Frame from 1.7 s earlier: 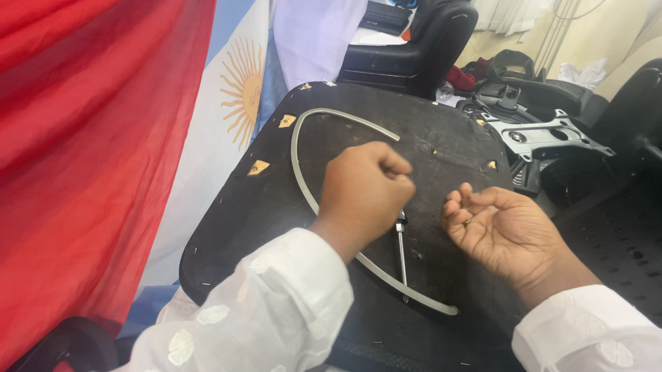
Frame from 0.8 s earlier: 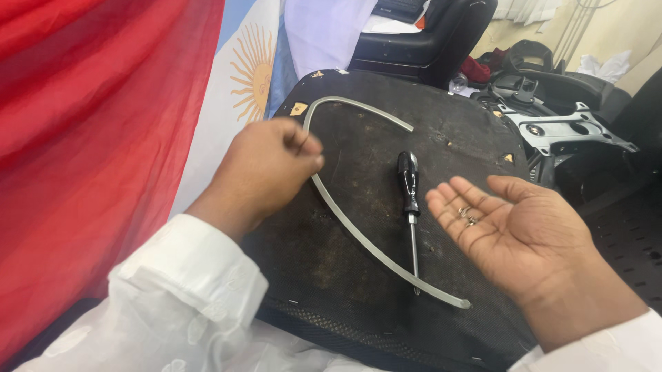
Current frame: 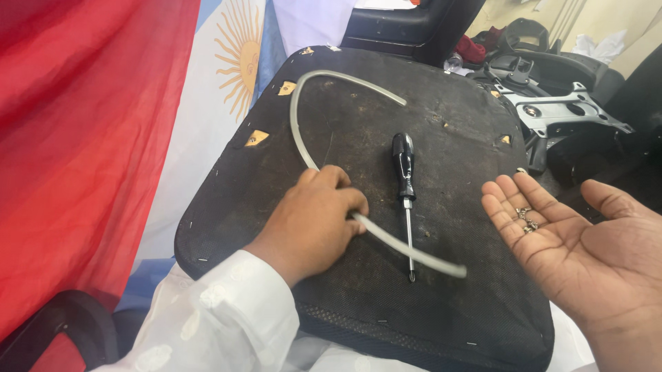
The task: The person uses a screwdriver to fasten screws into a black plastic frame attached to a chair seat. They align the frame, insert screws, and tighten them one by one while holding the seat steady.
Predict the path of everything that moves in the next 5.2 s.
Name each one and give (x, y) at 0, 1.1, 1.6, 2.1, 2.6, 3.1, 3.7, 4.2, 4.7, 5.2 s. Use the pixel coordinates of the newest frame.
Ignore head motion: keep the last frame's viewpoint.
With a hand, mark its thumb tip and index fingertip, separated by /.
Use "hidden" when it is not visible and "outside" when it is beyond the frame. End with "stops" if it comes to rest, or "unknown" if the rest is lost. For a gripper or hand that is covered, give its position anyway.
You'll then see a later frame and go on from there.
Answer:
bunch of small screws: (524, 218) (435, 186) (387, 205) (425, 271) hidden hidden outside outside outside outside
left hand: (363, 225)/(364, 209) (347, 154)/(405, 152) (355, 161)/(408, 136) (390, 215)/(458, 193) (400, 246)/(478, 236) (419, 248)/(503, 252) outside outside outside outside
right hand: (588, 192)/(521, 184) (544, 139)/(425, 140) (580, 134)/(402, 115) (455, 299)/(444, 257) (449, 333)/(434, 313) (459, 332)/(464, 315) outside outside outside outside

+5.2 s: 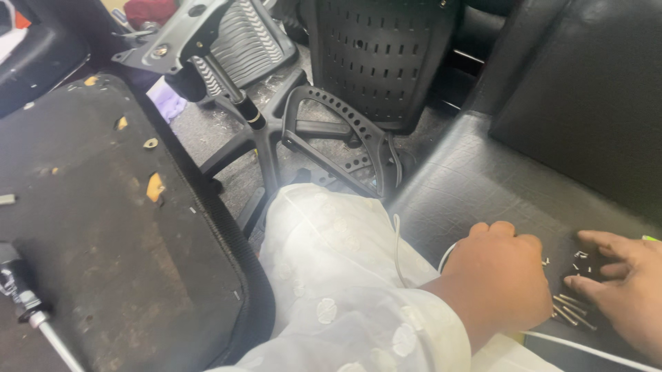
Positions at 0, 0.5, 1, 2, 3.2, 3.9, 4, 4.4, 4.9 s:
black chair seat: (98, 243) (98, 243) (98, 243) (98, 243) (98, 243) (57, 247) (55, 246) (50, 253) (63, 238)
black-handled screwdriver: (35, 315) (35, 315) (35, 315) (35, 315) (35, 315) (136, 185) (165, 174) (193, 189) (161, 123)
curved gray plastic strip: (7, 199) (7, 199) (7, 199) outside hidden hidden hidden hidden hidden
left hand: (538, 289)/(528, 267) (469, 367)/(467, 280) outside outside (68, 335)/(16, 276) outside outside outside outside

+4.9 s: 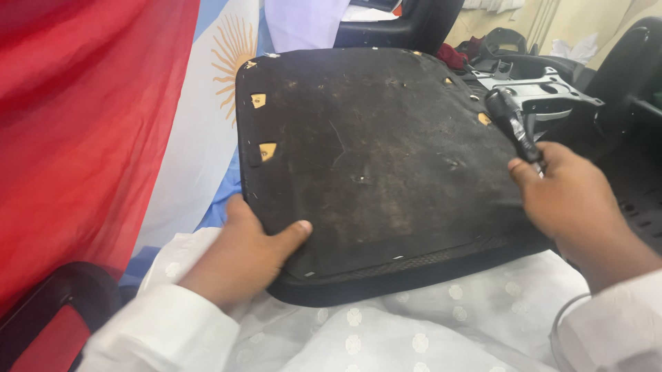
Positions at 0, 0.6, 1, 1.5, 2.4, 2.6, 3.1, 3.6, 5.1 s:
black chair seat: (372, 170) (365, 160) (344, 145) (322, 139) (389, 170) (389, 170) (389, 170) (389, 170) (329, 135)
black-handled screwdriver: (532, 157) (439, 213) (419, 211) (446, 220) (489, 233) (518, 248) (494, 301) (461, 311) (204, 304)
black plastic armrest frame: hidden hidden hidden hidden hidden (529, 263) (475, 275) (500, 275) hidden
left hand: (308, 224)/(258, 200) (268, 198)/(232, 180) (237, 175)/(224, 164) (229, 172)/(208, 163) (464, 246)/(459, 260) (482, 258)/(479, 282) (489, 329)/(480, 343) (462, 336)/(451, 349) (227, 335)/(243, 340)
right hand: (514, 167)/(525, 165) (425, 220)/(431, 205) (399, 217)/(395, 197) (438, 221)/(403, 218) (524, 216)/(494, 217) (543, 271)/(517, 276) (539, 359)/(518, 369) outside (398, 234)/(370, 170)

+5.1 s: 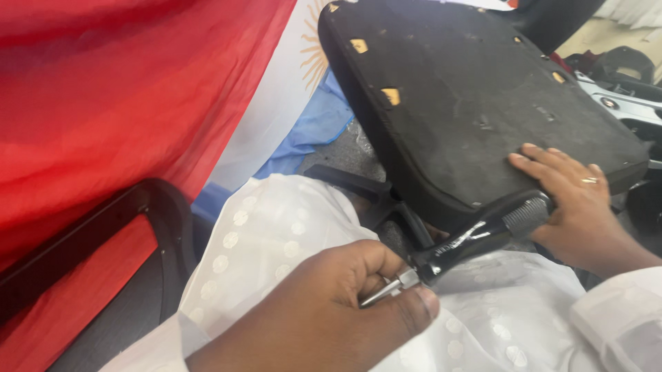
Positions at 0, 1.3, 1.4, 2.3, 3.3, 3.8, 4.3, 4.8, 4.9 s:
black chair seat: (481, 109) (548, 163) stops
black-handled screwdriver: (429, 267) (536, 215) (528, 210) (535, 220) (622, 215) (574, 232) (606, 216) (643, 124) (617, 134)
black plastic armrest frame with holes: (103, 274) (93, 252) (93, 252) hidden (551, 104) (530, 98) (525, 94) (580, 95) (597, 93)
left hand: (430, 304)/(418, 309) (198, 254)/(165, 240) (194, 249)/(167, 236) (417, 9)/outside (388, 147)/(446, 98) (435, 159)/(408, 91) (414, 138)/(380, 77) (478, 115)/(490, 114) (475, 126)/(498, 120)
right hand: (518, 235)/(513, 159) (530, 177)/(533, 187) (522, 175)/(526, 189) (548, 179)/(534, 195) (589, 176)/(577, 179) (512, 208)/(541, 222) (642, 162)/(582, 200) outside (638, 89)/(626, 80)

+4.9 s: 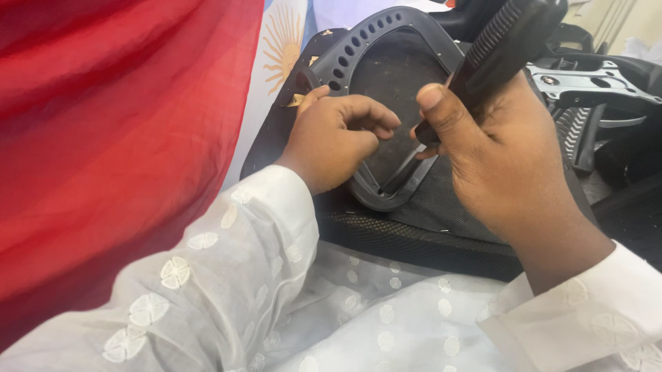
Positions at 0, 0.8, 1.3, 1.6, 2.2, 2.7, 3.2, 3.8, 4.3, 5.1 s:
black-handled screwdriver: (440, 122) (444, 130) (449, 125) (447, 129) (449, 116) (449, 122) (444, 121) (440, 124) (432, 123) (430, 132)
left hand: (375, 138)/(392, 131) (396, 176)/(408, 178) (398, 181)/(410, 176) (402, 183)/(409, 173) (411, 166)/(411, 162) (411, 174)/(406, 170) (387, 158)/(411, 148) (400, 167)/(410, 163) (400, 165)/(413, 164) (382, 176)/(408, 172)
right hand: (427, 90)/(438, 85) (424, 107)/(447, 104) (410, 112)/(445, 96) (415, 109)/(446, 97) (445, 104)/(462, 83) (443, 133)/(456, 110) (440, 109)/(501, 35) (422, 113)/(489, 16) (426, 103)/(472, 15) (431, 119)/(452, 41)

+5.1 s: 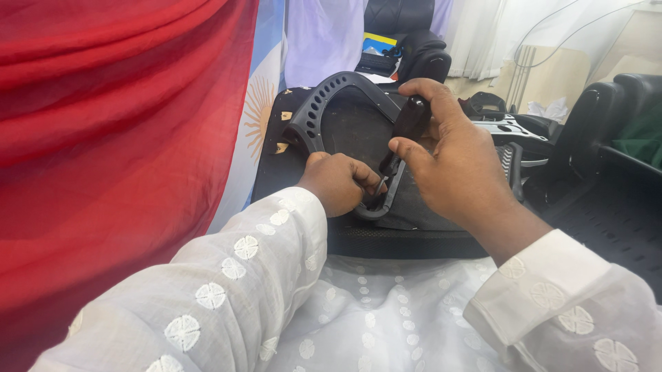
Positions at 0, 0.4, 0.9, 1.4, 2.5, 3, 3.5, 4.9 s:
left hand: (361, 194)/(382, 191) (355, 192)/(383, 189) (365, 192)/(381, 190) (377, 198)/(381, 189) (382, 192)/(377, 187) (382, 195)/(377, 190) stops
right hand: (396, 146)/(406, 94) (396, 139)/(411, 90) (391, 133)/(405, 91) (413, 133)/(432, 92) (418, 123)/(427, 86) (414, 121)/(431, 93) (409, 119)/(430, 94) (415, 121)/(431, 103)

